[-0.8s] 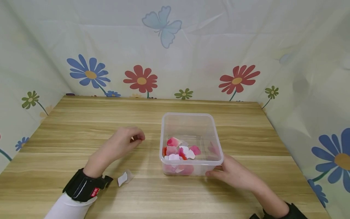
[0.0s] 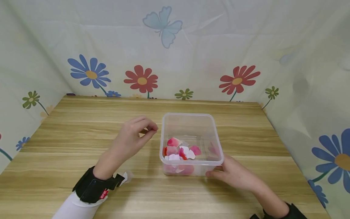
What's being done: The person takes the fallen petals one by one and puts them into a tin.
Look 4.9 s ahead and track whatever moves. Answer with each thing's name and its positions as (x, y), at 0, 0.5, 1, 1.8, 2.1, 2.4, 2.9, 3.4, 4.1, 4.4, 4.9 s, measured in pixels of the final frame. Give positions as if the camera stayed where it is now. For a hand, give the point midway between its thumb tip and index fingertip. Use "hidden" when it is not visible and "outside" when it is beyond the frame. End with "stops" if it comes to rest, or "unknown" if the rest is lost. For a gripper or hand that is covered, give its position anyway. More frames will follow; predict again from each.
translucent pale pink petal: (129, 176) (129, 176) (129, 176) (129, 176) (129, 176) (129, 176) (129, 176) (131, 171) (134, 165) (135, 162) (136, 155)
white petal: (124, 178) (124, 178) (124, 178) (124, 178) (124, 178) (124, 178) (124, 178) (124, 178) (128, 172) (131, 168) (139, 160)
left hand: (161, 131) (171, 135) (179, 142) (172, 136) (164, 136) (156, 141) (145, 158) (137, 173) (137, 162) (140, 158) (143, 152)

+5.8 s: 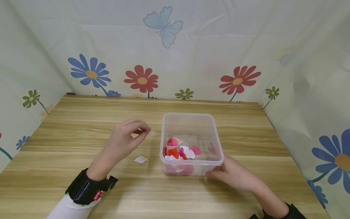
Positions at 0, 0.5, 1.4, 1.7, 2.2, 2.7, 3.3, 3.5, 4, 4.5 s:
translucent pale pink petal: (151, 134) (168, 137) hidden hidden hidden hidden hidden hidden hidden hidden
white petal: (141, 160) (141, 160) (141, 160) (141, 160) (141, 160) (141, 160) (143, 160) (143, 160) (145, 156) (148, 137)
left hand: (154, 133) (170, 135) (178, 137) (168, 129) (156, 134) (150, 153) (149, 158) (149, 159) (150, 154) (153, 137)

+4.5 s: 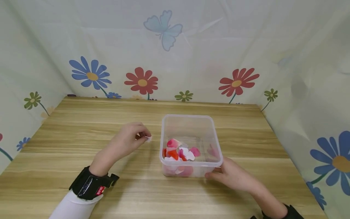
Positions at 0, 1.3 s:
white petal: (148, 139) (174, 145)
left hand: (153, 138) (179, 138)

